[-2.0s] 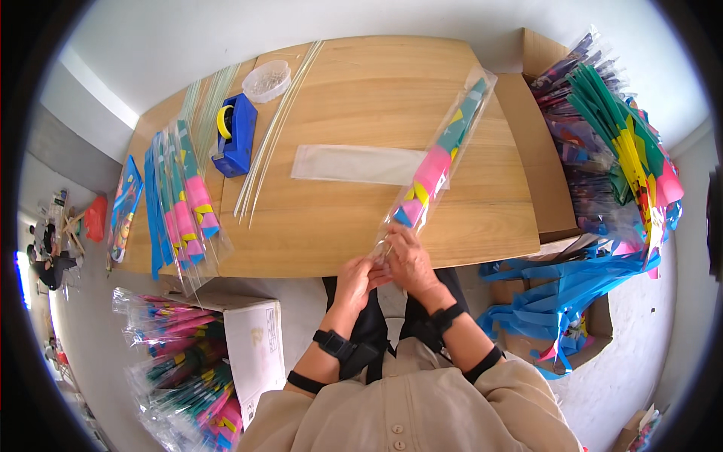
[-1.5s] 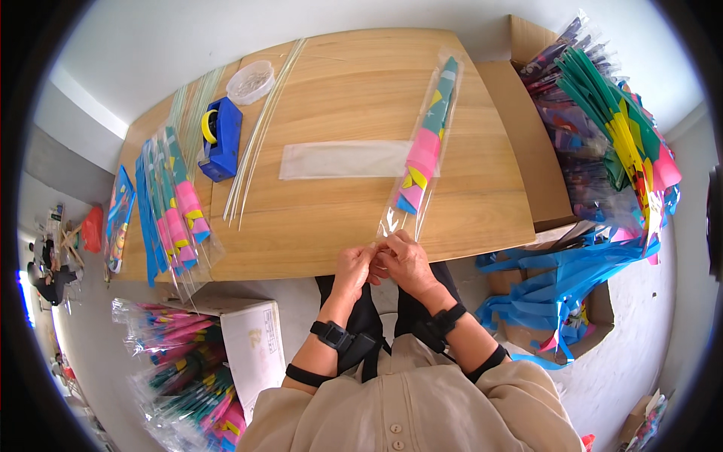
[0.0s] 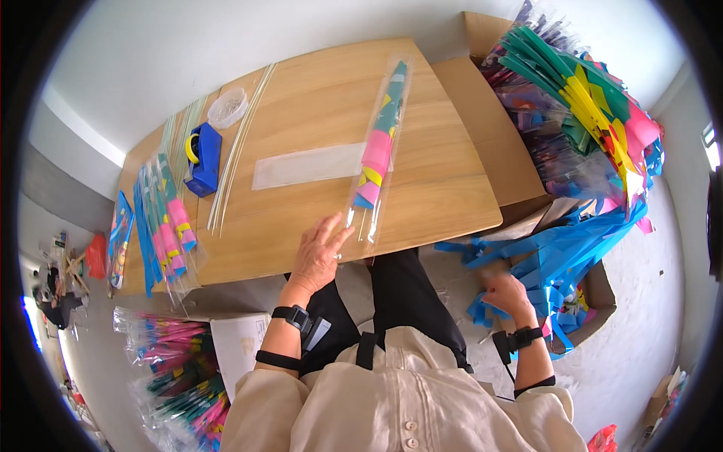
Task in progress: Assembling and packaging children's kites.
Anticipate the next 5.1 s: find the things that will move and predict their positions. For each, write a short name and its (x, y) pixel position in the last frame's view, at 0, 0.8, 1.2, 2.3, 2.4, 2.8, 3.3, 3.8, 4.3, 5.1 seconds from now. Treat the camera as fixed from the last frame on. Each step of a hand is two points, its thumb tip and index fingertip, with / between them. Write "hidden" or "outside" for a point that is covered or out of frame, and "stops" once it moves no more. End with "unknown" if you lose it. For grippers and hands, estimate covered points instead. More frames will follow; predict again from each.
left hand: (338, 247)/(344, 235) (368, 260)/(377, 247) (370, 256)/(375, 250) (369, 246)/(367, 228) (369, 246)/(368, 229) (367, 245)/(366, 228) (372, 253)/(366, 222) (372, 245)/(369, 222) (374, 245)/(370, 223) (377, 268)/(365, 230)
right hand: (490, 295)/(493, 295) (409, 261)/(399, 240) (402, 258)/(402, 248) (405, 249)/(410, 248) (405, 250)/(411, 249) (407, 244)/(411, 245) (408, 244)/(412, 239) (408, 238)/(413, 236) (412, 237)/(415, 235) (405, 281)/(410, 233)

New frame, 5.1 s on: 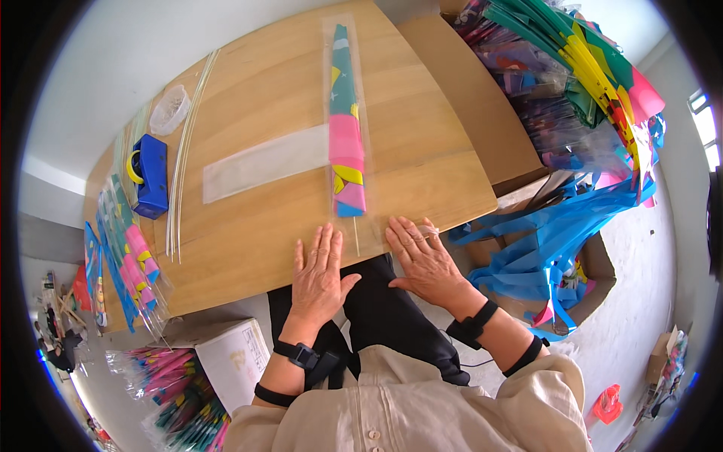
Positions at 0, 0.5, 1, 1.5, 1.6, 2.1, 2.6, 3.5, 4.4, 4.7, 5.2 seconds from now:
rolled kite in clear sleeve: (345, 134) (345, 121) (114, 224) (130, 237) stops
Pikachu kite with blue tails: hidden hidden hidden hidden hidden (605, 86) (604, 63) (608, 63) (598, 81) (591, 92) hidden
empty clear plastic sleeves: (275, 159) (275, 159) (275, 159) (275, 159) (275, 159) (286, 145) (320, 95) (328, 74) stops
left hand: (356, 274)/(336, 232) (352, 194)/(338, 190) (139, 273)/(140, 272) (205, 251)/(200, 245) (241, 245)/(236, 237) (305, 166)/(293, 142) (325, 148)/(316, 138) (340, 136)/(328, 109) (400, 164)/(406, 127) (578, 121)/(579, 81) (601, 97)/(579, 62)
right hand: (390, 286)/(390, 231) (400, 260)/(389, 221) (448, 251)/(444, 242) (501, 233)/(508, 231) (545, 190)/(554, 198) (603, 114)/(615, 103) (632, 118)/(631, 120) (630, 108)/(630, 109) (616, 106)/(619, 105) (610, 116)/(611, 115) unknown

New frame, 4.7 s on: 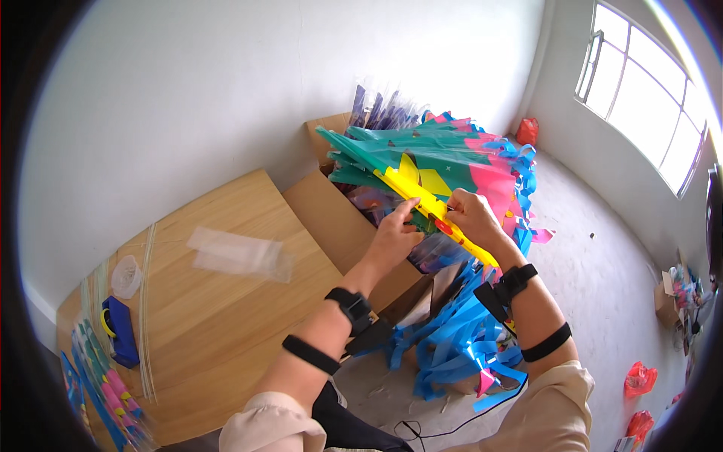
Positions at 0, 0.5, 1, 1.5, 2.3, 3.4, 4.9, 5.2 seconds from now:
Pikachu kite with blue tails: (427, 203) (587, 159) (391, 335) (280, 417) (198, 311) (222, 345) (237, 338) (241, 332)
left hand: (416, 238)/(413, 202) (433, 205)/(415, 181) (315, 375)/(320, 360) (212, 425)/(213, 418) (192, 375)/(190, 372) (231, 418)/(215, 396) (354, 346)/(340, 329) (273, 394)/(265, 376)
right hand: (450, 213)/(452, 210) (617, 181)/(617, 180) (447, 399)/(445, 399) (389, 388)/(381, 372) (481, 292)/(487, 259) (344, 332)/(340, 309) (318, 389)/(307, 355) (312, 388)/(306, 355)

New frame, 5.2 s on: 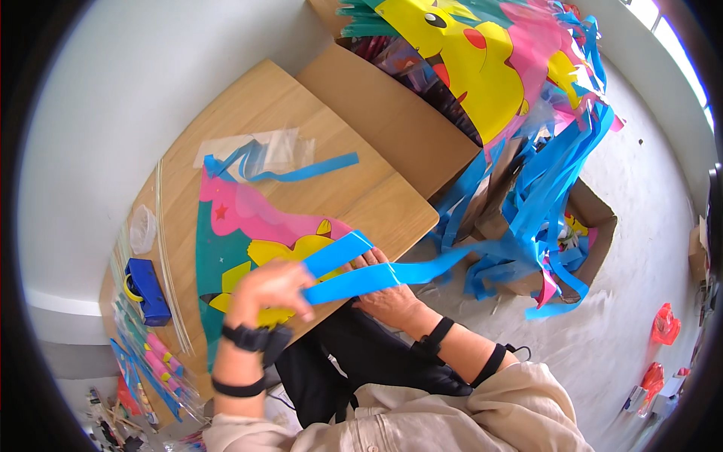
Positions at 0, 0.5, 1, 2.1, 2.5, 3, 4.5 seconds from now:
Pikachu kite with blue tails: (260, 251) (261, 255) (260, 255) (257, 265) (258, 264) (262, 264) (255, 263)
left hand: (306, 322)/(295, 299) (215, 322)/(204, 308) (330, 267)/(318, 271) (244, 338)/(239, 334) (248, 341)/(242, 338) (252, 342)/(242, 340) (281, 349)/(252, 329)
right hand: (353, 303)/(342, 264) (358, 303)/(347, 261) (364, 293)/(349, 261) (356, 279)/(356, 231) (361, 277)/(358, 228) (285, 363)/(262, 325) (288, 353)/(257, 328)

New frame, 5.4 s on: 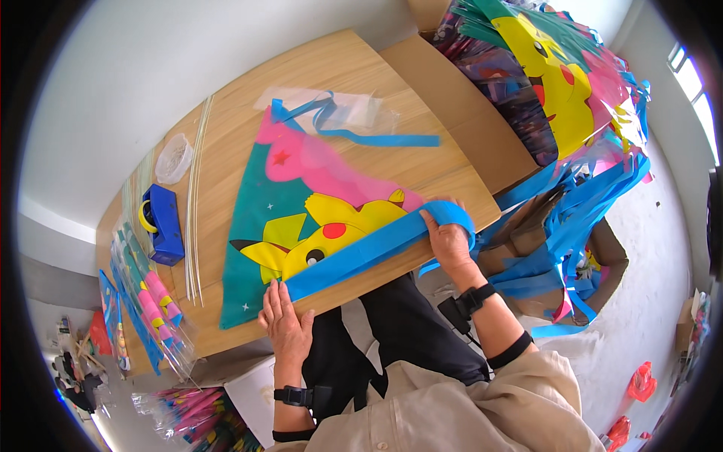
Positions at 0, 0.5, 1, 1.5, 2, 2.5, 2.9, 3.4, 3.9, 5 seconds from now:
Pikachu kite with blue tails: (311, 220) (312, 218) (315, 215) (311, 218) (309, 220) (309, 221) (308, 222) (306, 217) (307, 210) (307, 204)
left hand: (312, 310)/(281, 285) (390, 268)/(375, 224) (423, 220)/(424, 196) (283, 285)/(270, 277) (280, 285)/(278, 283) (271, 305)/(275, 291) (300, 311)/(289, 288) (283, 288)/(288, 273) (273, 268)/(283, 253) (327, 234)/(327, 231)
right hand: (421, 215)/(423, 209) (421, 221)/(426, 204) (423, 225)/(423, 205) (431, 225)/(427, 197) (425, 230)/(419, 219) (436, 234)/(420, 219) (431, 240)/(412, 225) (417, 229)/(401, 223) (401, 196)/(409, 191) (348, 227)/(348, 220)

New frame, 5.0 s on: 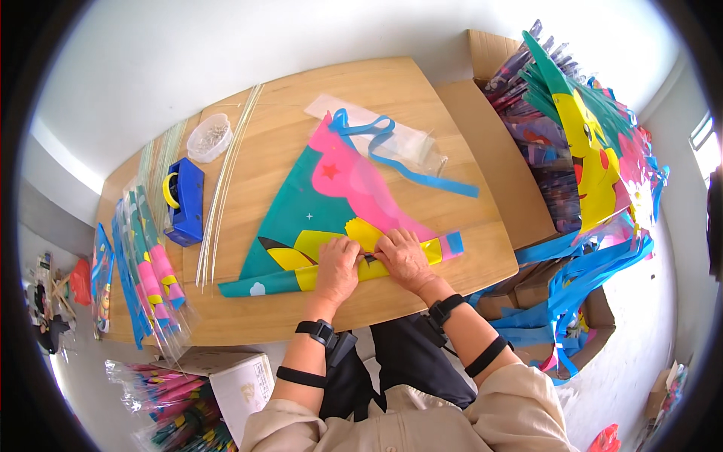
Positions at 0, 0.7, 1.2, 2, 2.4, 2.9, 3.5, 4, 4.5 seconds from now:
thin pale kite rod: hidden hidden (226, 180) (342, 262) (344, 273) stops
left hand: (358, 257)/(359, 254) (249, 240)/(240, 235) (222, 245)/(220, 242) (253, 287)/(255, 283) (252, 288)/(255, 285) (247, 288)/(251, 285) (217, 263)/(215, 257) (178, 222)/(176, 223) (176, 233)/(173, 237)
right hand: (379, 254)/(381, 248) (360, 284)/(366, 266) (362, 284)/(369, 265) (364, 281)/(369, 266) (366, 286)/(369, 272) (359, 288)/(358, 267) stops

